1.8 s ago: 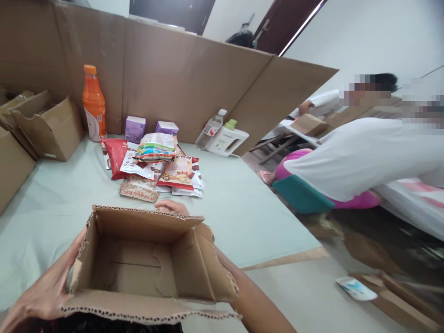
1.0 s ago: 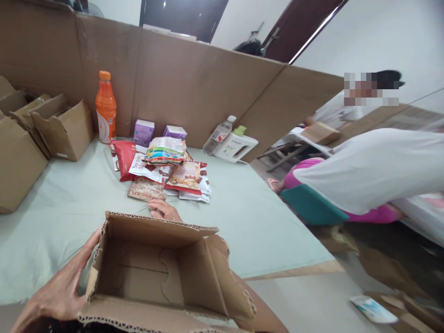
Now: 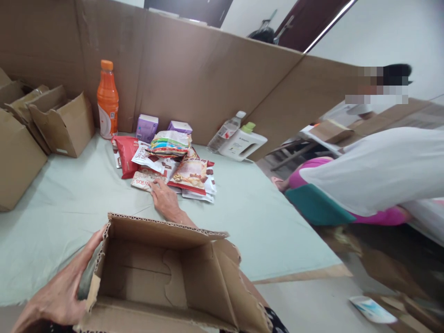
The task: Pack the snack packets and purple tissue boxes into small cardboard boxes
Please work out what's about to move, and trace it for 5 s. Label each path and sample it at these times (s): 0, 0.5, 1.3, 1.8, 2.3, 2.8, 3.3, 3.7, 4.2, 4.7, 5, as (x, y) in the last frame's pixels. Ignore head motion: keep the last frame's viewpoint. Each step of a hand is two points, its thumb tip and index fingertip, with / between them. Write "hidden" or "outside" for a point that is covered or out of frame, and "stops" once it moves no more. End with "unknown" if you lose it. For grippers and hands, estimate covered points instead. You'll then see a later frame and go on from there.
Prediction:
small taped cardboard box: (166, 276) (168, 278) (168, 278) (169, 278) (168, 276) (167, 276) (164, 275) (165, 273) (166, 272) (151, 225) (148, 199)
orange and beige nut pouch: (147, 180) (148, 180) (148, 180) (147, 180) (147, 180) (147, 180) (147, 179) (152, 187) (155, 190) (215, 225) (219, 225)
right hand: (153, 193)/(147, 185) (156, 196)/(149, 190) (153, 195)/(148, 184) (148, 192)/(147, 183) (148, 192)/(147, 184) (149, 193)/(148, 185) (152, 190)/(148, 187) (161, 203)/(154, 199) (166, 207)/(159, 206) (236, 239)/(223, 233) (244, 244)/(231, 237)

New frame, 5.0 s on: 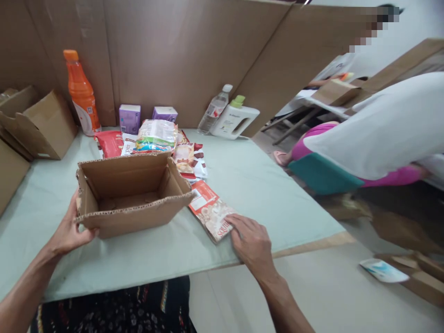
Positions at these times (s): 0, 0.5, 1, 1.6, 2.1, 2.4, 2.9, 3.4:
small taped cardboard box: (130, 194) (129, 177) (132, 181) stops
orange and beige nut pouch: (210, 210) (203, 215) (138, 248) (117, 236) (108, 254) (107, 278) (109, 278) (217, 97)
left hand: (100, 225)/(90, 189) (96, 206)/(90, 187) (137, 260)/(148, 250) (95, 248)/(97, 233) (89, 260)/(100, 254) (101, 271)/(107, 266) (107, 265)/(118, 264) (96, 189)/(104, 174)
right hand: (235, 226)/(223, 221) (228, 233)/(215, 232) (143, 257)/(147, 265) (144, 243)/(143, 227) (142, 250)/(147, 237) (126, 296)/(110, 249) (126, 270)/(109, 273) (224, 123)/(245, 92)

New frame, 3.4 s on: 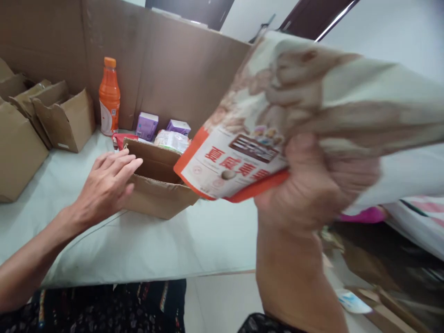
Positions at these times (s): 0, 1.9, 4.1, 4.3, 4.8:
small taped cardboard box: (157, 180) (130, 207) hidden (114, 204) (107, 204)
orange and beige nut pouch: (284, 120) (115, 216) stops
white and brown Super Meal packet: hidden (143, 160) (179, 133) (200, 125) (98, 195)
left hand: (130, 181)/(140, 168) (90, 223)/(97, 235) unknown
right hand: (272, 141)/(295, 120) (145, 165)/(140, 167) (183, 139)/(175, 137) (210, 136)/(201, 130) (115, 199)/(108, 201)

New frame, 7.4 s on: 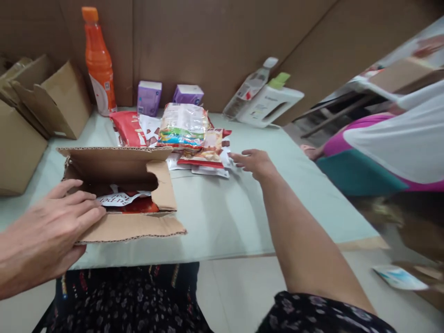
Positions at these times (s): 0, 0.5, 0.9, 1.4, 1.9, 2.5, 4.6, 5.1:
small taped cardboard box: hidden hidden (123, 190) (122, 201) (118, 195) (117, 186) (73, 195) (213, 212)
white and brown Super Meal packet: (225, 159) (237, 152) (389, 42) (83, 170) (114, 193) (113, 196) hidden hidden
right hand: (227, 155)/(234, 154) (239, 155)/(254, 156) (350, 117)/(379, 122) (149, 169)/(150, 181) (141, 187)/(138, 195) (149, 158)/(144, 164) (120, 201)/(111, 181) (253, 241)/(257, 215)

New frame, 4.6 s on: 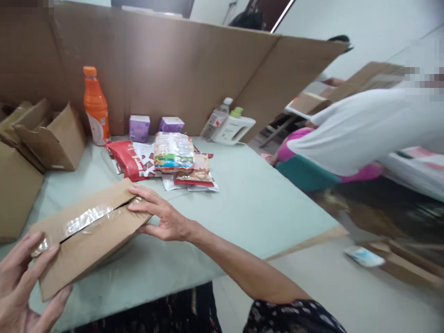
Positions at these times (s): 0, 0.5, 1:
small taped cardboard box: (92, 231) (228, 230) (311, 178)
left hand: (62, 276)/(54, 247) (182, 247)/(203, 224) (277, 159)/(290, 151)
right hand: (138, 231)/(128, 211) (268, 253)/(264, 228) (325, 191)/(339, 182)

